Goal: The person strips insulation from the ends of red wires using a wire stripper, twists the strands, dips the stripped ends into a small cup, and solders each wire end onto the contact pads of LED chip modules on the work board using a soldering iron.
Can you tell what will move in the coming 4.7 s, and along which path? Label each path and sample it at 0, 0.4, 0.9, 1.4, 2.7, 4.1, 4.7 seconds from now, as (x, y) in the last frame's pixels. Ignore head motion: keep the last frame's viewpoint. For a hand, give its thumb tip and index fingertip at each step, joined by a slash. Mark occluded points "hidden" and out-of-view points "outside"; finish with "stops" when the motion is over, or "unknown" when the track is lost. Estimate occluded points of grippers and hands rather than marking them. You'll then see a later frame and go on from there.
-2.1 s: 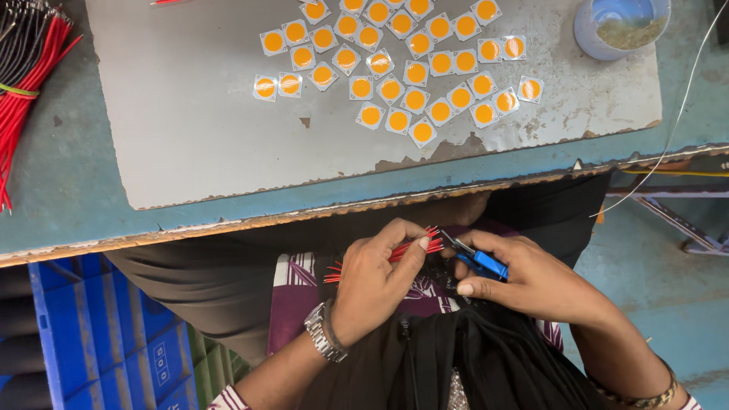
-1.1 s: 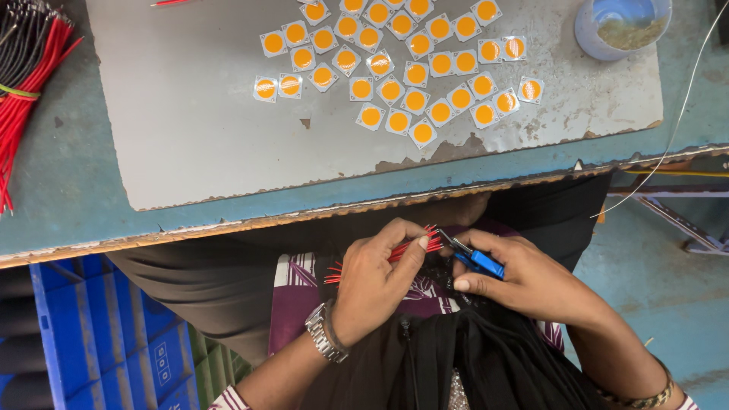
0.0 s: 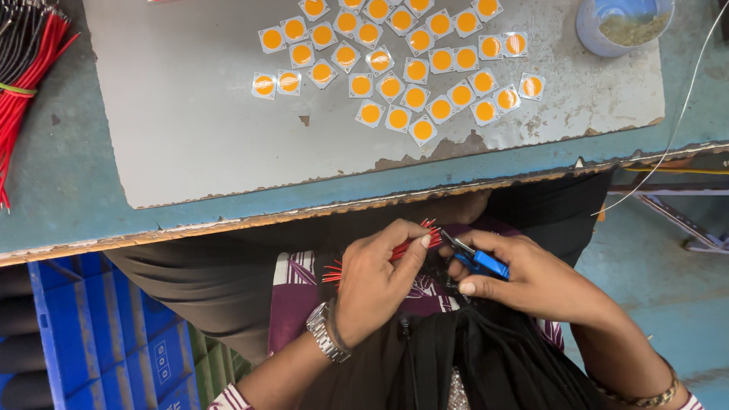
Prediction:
bunch of short red wires: (387, 254) (388, 255) (387, 255) (387, 254) (394, 250) (101, 310) (393, 271)
blue-handled wire cutter: (476, 256) (478, 255) (476, 254) (475, 253) (497, 240) outside outside
left hand: (425, 239)/(421, 238) (425, 241)/(424, 238) (426, 243)/(423, 240) (426, 242)/(424, 240) (414, 238)/(419, 236) (84, 284)/(82, 266) (404, 287)/(412, 277)
right hand: (460, 289)/(445, 253) (460, 284)/(448, 253) (457, 289)/(450, 252) (458, 287)/(446, 249) (477, 268)/(471, 245) outside (462, 295)/(445, 246)

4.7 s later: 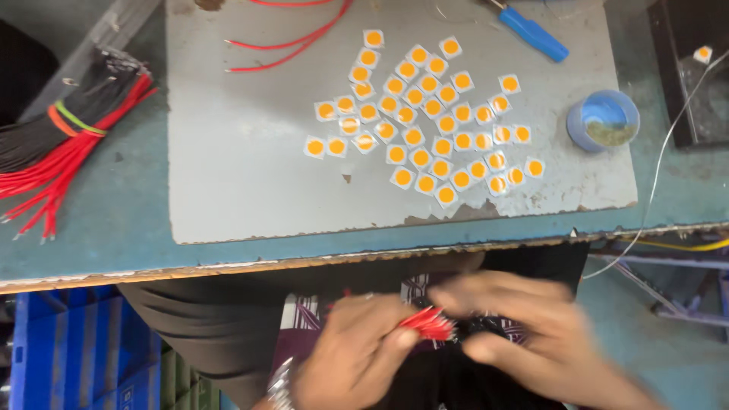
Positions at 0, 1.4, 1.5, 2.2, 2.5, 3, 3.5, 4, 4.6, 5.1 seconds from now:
bunch of short red wires: (399, 319) (438, 289) (438, 291) (438, 303) (440, 299) (455, 301) (449, 285) stops
left hand: (409, 335)/(416, 326) (437, 300)/(451, 296) (440, 301)/(452, 292) (465, 308)/(466, 308) (468, 301)/(474, 285) (466, 305)/(473, 301) (452, 292)/(459, 293) (448, 291)/(452, 304) (447, 294)/(451, 304) (446, 297)/(455, 306)
right hand: (468, 346)/(451, 297) (441, 290)/(439, 255) (442, 290)/(436, 263) (471, 288)/(459, 276) (478, 295)/(466, 259) (477, 292)/(455, 278) (462, 283)/(441, 269) (458, 286)/(458, 252) stops

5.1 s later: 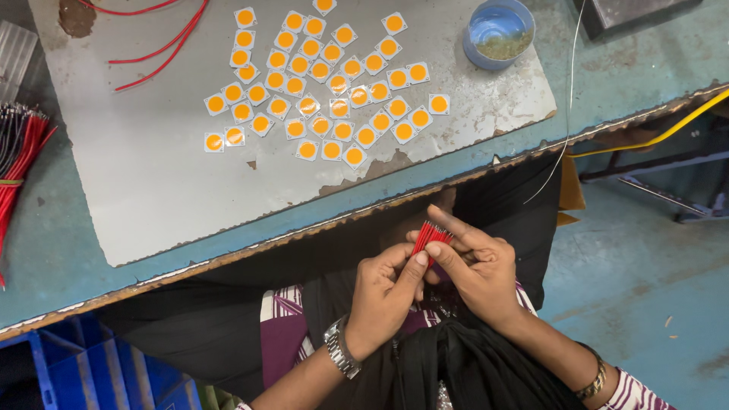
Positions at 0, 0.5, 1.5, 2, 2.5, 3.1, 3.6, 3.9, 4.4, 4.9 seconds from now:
bunch of short red wires: (423, 247) (426, 251) (428, 259) (420, 260) (424, 259) (423, 265) (427, 256) (428, 251) (424, 260) (411, 261)
left hand: (423, 256)/(437, 263) (427, 257)/(437, 268) (437, 264)/(441, 279) (426, 262)/(433, 273) (429, 262)/(438, 268) (440, 263)/(437, 284) (435, 260)/(434, 282) (432, 261)/(428, 286) (433, 262)/(430, 289) (432, 260)/(428, 271)
right hand: (435, 247)/(433, 209) (440, 249)/(433, 215) (444, 255)/(438, 223) (439, 257)/(433, 247) (441, 253)/(440, 248) (444, 253)/(427, 241) (438, 251)/(427, 232) (436, 248)/(428, 221) (437, 246)/(429, 230) (435, 244)/(424, 229)

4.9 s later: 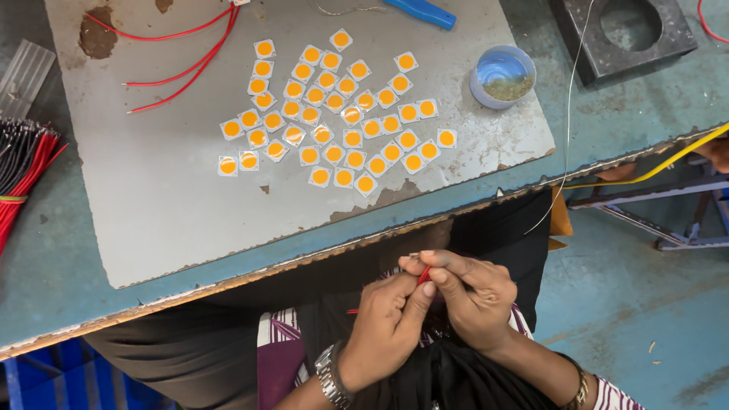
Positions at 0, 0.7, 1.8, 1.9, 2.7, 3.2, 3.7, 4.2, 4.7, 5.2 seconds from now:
bunch of short red wires: (410, 285) (218, 330) (312, 7) (288, 34) (291, 89) (285, 83) (285, 85) (288, 88) (289, 87) (284, 80)
small blue cup: (502, 77) (490, 83) outside outside (375, 50) (371, 51) (372, 49) (369, 54) (374, 41) (379, 32)
left hand: (432, 284)/(426, 295) (235, 340)/(246, 336) outside (338, 12)/(348, 10) (327, 70)/(319, 106) (331, 63)/(320, 101) (333, 67)/(323, 101) (334, 70)/(326, 101) (334, 70)/(328, 100) (326, 57)/(317, 80)
right hand: (434, 268)/(424, 253) (482, 125)/(538, 28) unknown

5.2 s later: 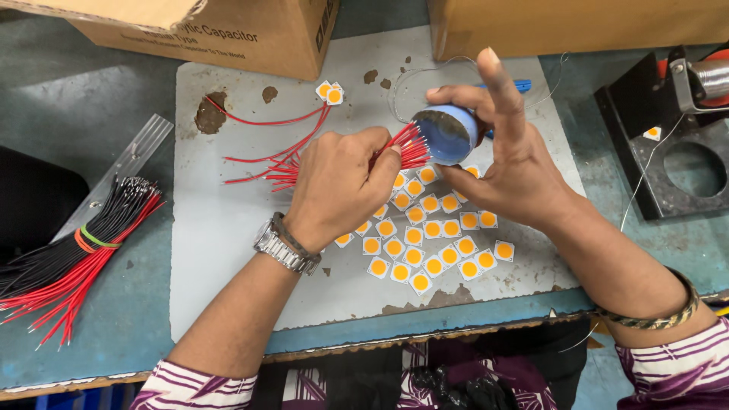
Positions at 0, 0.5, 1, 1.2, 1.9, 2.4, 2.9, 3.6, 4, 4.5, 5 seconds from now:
small blue cup: (444, 134) (441, 136) (432, 146) (441, 132) (431, 140) (429, 146) (431, 142) (430, 143) (437, 134) (430, 143) (436, 133)
left hand: (393, 148)/(380, 163) (396, 148)/(381, 147) (400, 151)/(382, 151) (398, 151)/(379, 153) (402, 153)/(381, 152) (401, 157)/(384, 153) (403, 156)/(386, 152) (395, 148)/(375, 151) (393, 147)/(373, 149) (385, 144)/(367, 151) (379, 141)/(364, 144)
right hand: (437, 168)/(490, 56) (435, 171)/(493, 54) (427, 182)/(480, 65) (433, 166)/(496, 47) (423, 178)/(487, 44) (427, 185)/(481, 63) (425, 179)/(487, 55) (427, 182)/(485, 58) (430, 172)/(493, 53) (425, 180)/(481, 61) (428, 170)/(487, 46)

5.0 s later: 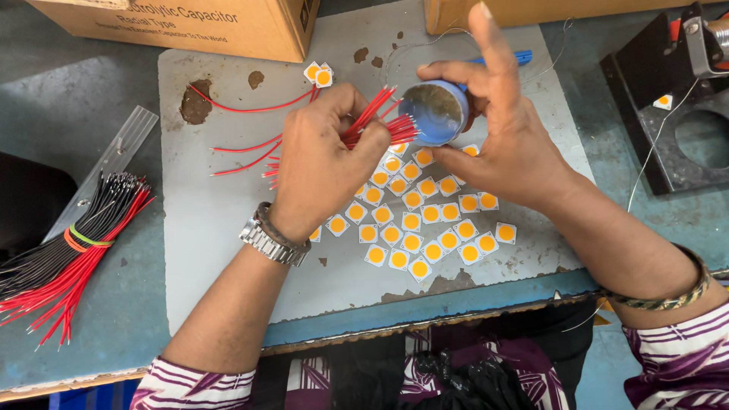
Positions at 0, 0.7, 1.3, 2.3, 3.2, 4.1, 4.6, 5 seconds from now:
bunch of short red wires: (342, 142) (323, 137) (328, 139) (323, 141) (324, 135) (343, 128) (339, 130) (340, 134)
small blue cup: (433, 113) (426, 126) (421, 130) (432, 113) (441, 104) (442, 99) (439, 104) (435, 108)
left hand: (374, 125)/(359, 129) (383, 122)/(366, 121) (391, 130)/(373, 127) (384, 128)/(366, 130) (373, 115)/(353, 127) (382, 111)/(350, 132) (373, 120)/(350, 135) (366, 128)/(344, 141)
right hand: (427, 153)/(483, 15) (425, 163)/(474, 30) (424, 167)/(468, 30) (426, 152)/(483, 5) (431, 142)/(495, 4) (431, 138)/outside (430, 144)/outside (425, 149)/outside

